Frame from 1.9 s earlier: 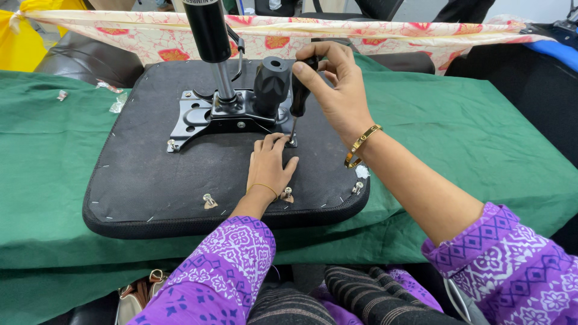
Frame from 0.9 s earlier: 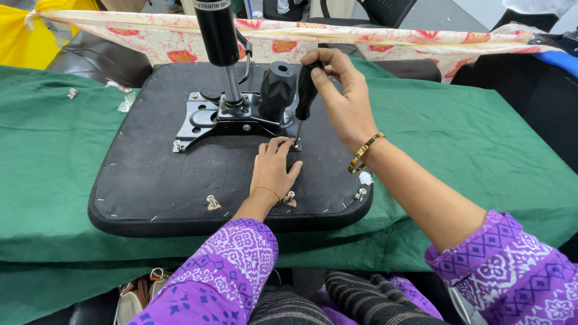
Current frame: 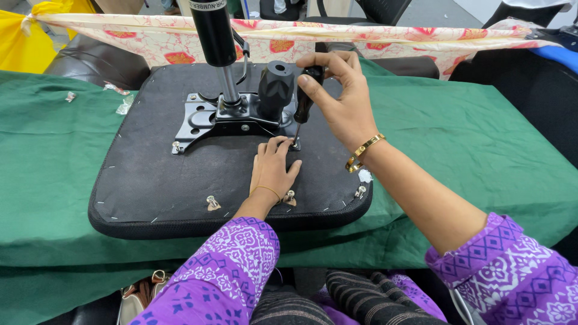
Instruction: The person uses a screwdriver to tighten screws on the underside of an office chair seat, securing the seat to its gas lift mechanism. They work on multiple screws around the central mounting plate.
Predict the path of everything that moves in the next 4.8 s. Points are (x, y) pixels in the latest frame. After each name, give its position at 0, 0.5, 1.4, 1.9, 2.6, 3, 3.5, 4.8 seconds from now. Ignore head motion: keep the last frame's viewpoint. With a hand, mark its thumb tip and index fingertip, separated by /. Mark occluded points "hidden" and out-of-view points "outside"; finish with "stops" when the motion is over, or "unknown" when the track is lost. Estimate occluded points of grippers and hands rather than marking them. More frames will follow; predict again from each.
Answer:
right hand: (301, 82)/(302, 64) (304, 83)/(307, 73) (313, 70)/(308, 59) (308, 76)/(310, 62) (317, 73)/(309, 66) (311, 72)/(314, 67) (304, 77)/(299, 62) (298, 78)/(299, 63)

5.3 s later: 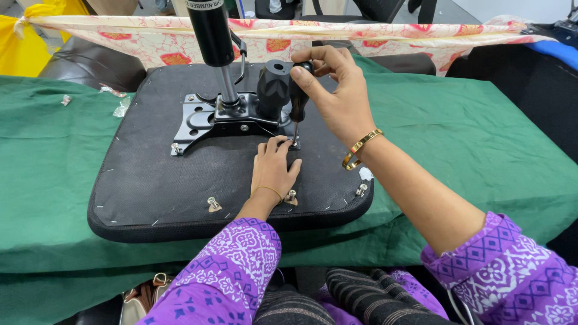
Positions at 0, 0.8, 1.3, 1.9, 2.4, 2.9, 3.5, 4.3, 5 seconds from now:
black-handled screwdriver: (298, 103) (304, 98) (305, 99) (307, 100) (361, 136) (325, 174) (323, 178) (327, 178) (336, 110)
left hand: (299, 162)/(289, 142) (299, 162)/(289, 142) (299, 163)/(290, 143) (297, 163)/(289, 141) (262, 115)/(239, 92) (232, 45)/(199, 38) (230, 48)/(198, 35) (224, 79)/(189, 56) (295, 165)/(284, 142)
right hand: (295, 73)/(299, 58) (314, 67)/(308, 53) (315, 66)/(308, 54) (317, 66)/(312, 57) (376, 124)/(401, 119) (326, 206)/(338, 188) (321, 210)/(327, 197) (331, 208)/(333, 192) (344, 98)/(359, 72)

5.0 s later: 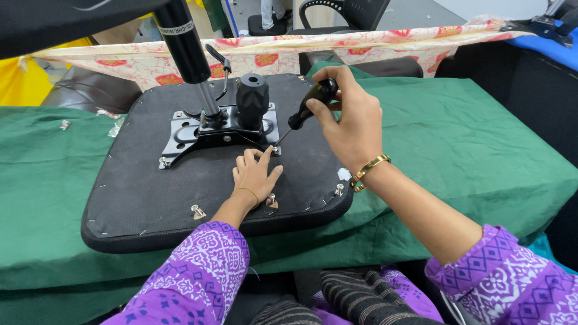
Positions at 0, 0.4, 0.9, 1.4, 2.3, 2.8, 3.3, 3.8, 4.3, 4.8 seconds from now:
black-handled screwdriver: (303, 114) (292, 112) (291, 108) (290, 110) (286, 98) (282, 90) (275, 88) (272, 89) (269, 84) (268, 90)
left hand: (281, 169)/(270, 148) (281, 172)/(270, 147) (280, 172)/(264, 145) (282, 172)/(269, 144) (283, 169)/(270, 142) (282, 169)/(270, 142) (285, 168)/(274, 141) (283, 167)/(272, 144) (278, 162)/(269, 145) (274, 151)/(272, 143)
right hand: (309, 102)/(320, 78) (293, 100)/(298, 77) (296, 97)/(302, 74) (289, 96)/(295, 73) (281, 83)/(285, 55) (272, 74)/(272, 53) (265, 70)/(266, 53) (255, 71)/(256, 55) (259, 59)/(256, 39) (262, 61)/(262, 44)

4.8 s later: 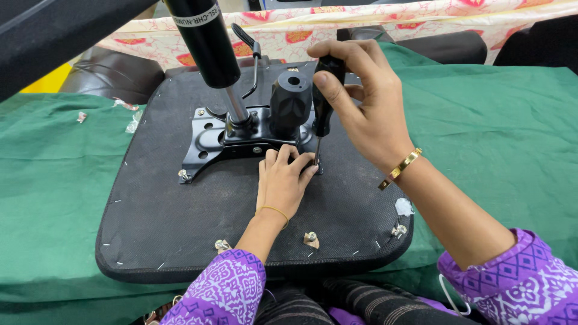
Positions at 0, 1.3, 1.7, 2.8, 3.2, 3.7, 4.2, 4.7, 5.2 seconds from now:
black-handled screwdriver: (323, 113) (320, 118) (324, 111) (318, 115) (317, 117) (319, 112) (320, 114) (312, 122) (318, 116)
right hand: (318, 76)/(319, 53) (312, 80)/(305, 68) (335, 59)/(316, 59) (324, 62)/(306, 69) (297, 84)/(301, 69) (316, 68)/(299, 57) (326, 68)/(306, 62) (288, 98)/(292, 86) (297, 87)/(307, 73)

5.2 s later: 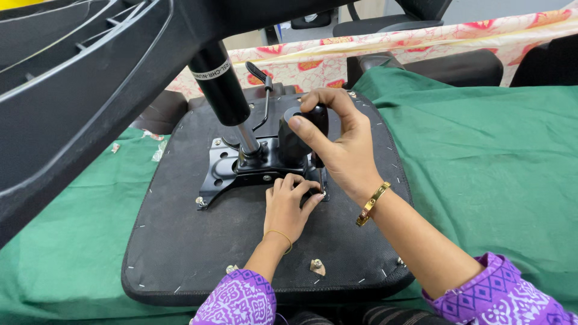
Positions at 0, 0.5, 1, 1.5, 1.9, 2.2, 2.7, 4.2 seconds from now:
black-handled screwdriver: (318, 150) (319, 142) (321, 143) (321, 140) (320, 144) (330, 138) (326, 142) (324, 144)
right hand: (298, 124)/(307, 111) (311, 107)/(307, 91) (327, 96)/(314, 97) (327, 97)/(311, 90) (315, 99)/(307, 93) (349, 88)/(333, 85) (321, 98)/(325, 88) (327, 104)/(319, 94)

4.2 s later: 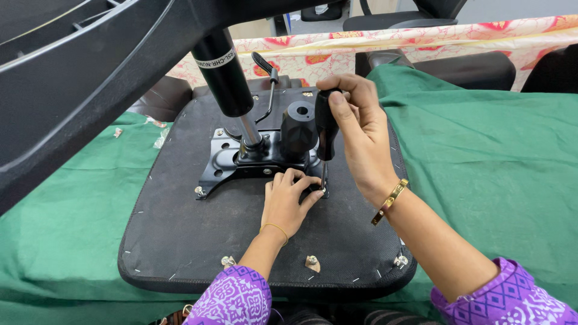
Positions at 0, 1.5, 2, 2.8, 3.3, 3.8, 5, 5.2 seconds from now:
right hand: (331, 97)/(323, 87) (330, 93)/(319, 90) (337, 90)/(320, 89) (341, 87)/(322, 88) (338, 90)/(323, 89) (331, 96)/(316, 90) (323, 105)/(315, 95) (318, 104)/(315, 95)

